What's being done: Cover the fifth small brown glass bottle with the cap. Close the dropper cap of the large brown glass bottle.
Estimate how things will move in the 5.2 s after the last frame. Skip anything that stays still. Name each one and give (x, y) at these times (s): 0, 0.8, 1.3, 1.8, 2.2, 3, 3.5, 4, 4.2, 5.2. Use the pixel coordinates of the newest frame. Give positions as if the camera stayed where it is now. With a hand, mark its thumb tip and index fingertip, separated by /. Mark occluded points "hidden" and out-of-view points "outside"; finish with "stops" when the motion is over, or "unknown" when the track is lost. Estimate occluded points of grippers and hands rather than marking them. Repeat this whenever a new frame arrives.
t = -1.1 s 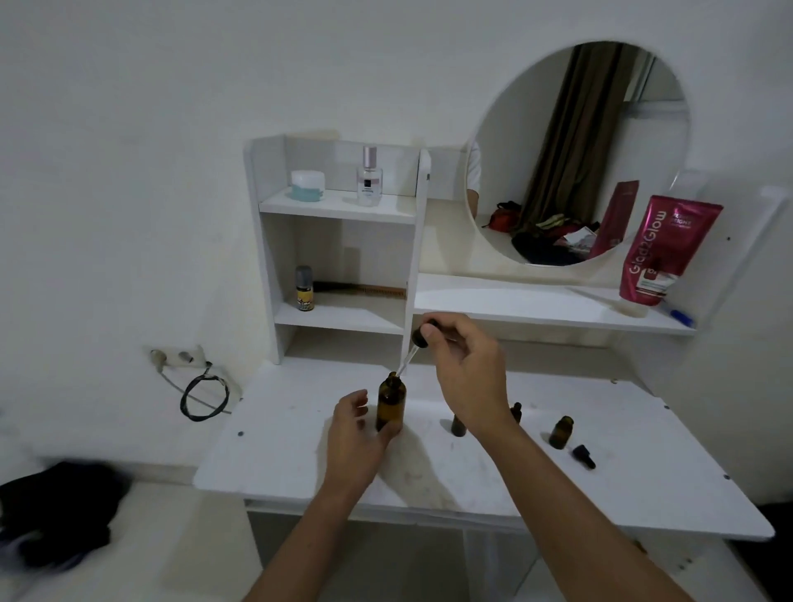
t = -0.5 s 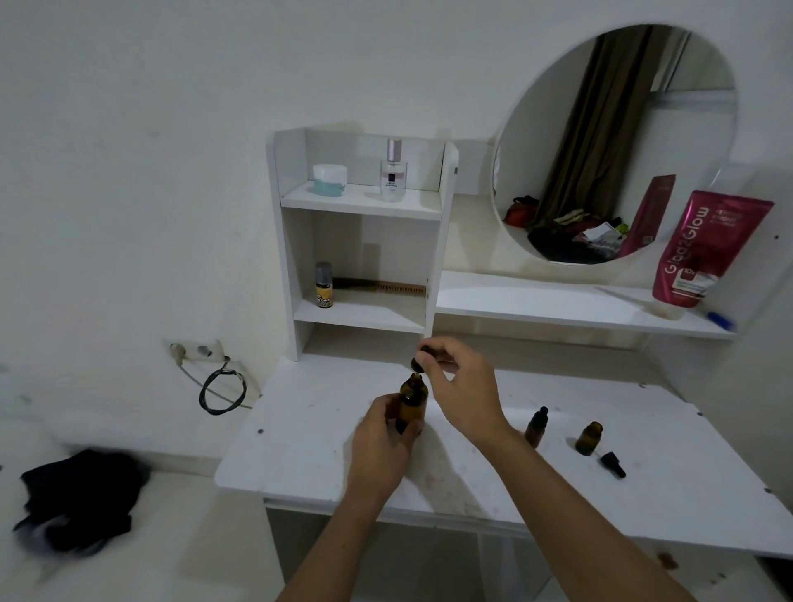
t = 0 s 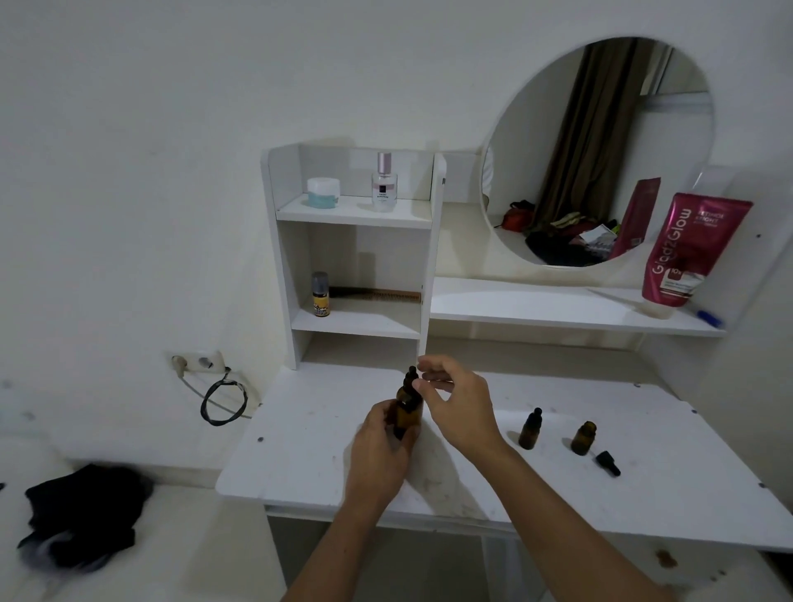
small black cap: (607, 463) (607, 463) (604, 461) (647, 449) (627, 420) (592, 422) stops
left hand: (416, 424)/(397, 403) (474, 460)/(454, 444) (588, 478)/(575, 444) (594, 446)/(589, 430) (591, 445)/(588, 430) (584, 440)/(591, 433) (584, 440)/(588, 429) (580, 442)/(587, 439) (581, 443)/(589, 434) (573, 443)/(587, 438)
right hand: (418, 381)/(419, 360) (615, 442)/(616, 429) (605, 473)/(611, 470) (657, 459)/(658, 447) (639, 428)/(635, 411) (592, 423)/(596, 415) (595, 427)/(584, 408) (578, 425)/(591, 427) (590, 426)/(582, 407) (583, 429)/(584, 428)

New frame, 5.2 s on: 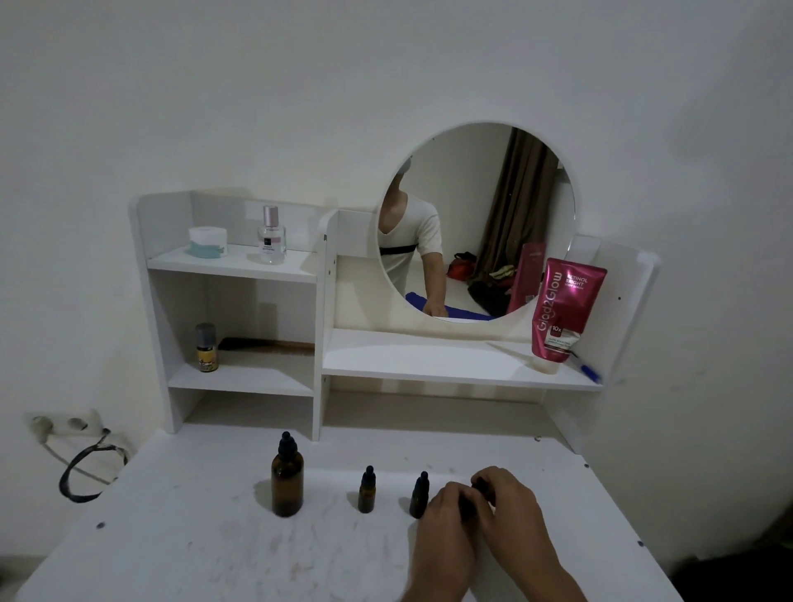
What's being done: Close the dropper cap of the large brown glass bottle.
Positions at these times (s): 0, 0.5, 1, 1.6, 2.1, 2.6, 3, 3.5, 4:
left hand: (459, 508)/(475, 501) (462, 547)/(454, 505) (326, 526)/(313, 524) (292, 493)/(282, 466) stops
right hand: (469, 491)/(470, 491) (463, 491)/(475, 463) (370, 478)/(381, 457) (294, 450)/(288, 434) (276, 445)/(289, 424) (275, 441)/(291, 416) (282, 445)/(293, 415) (281, 446)/(289, 438) (284, 446)/(288, 425)

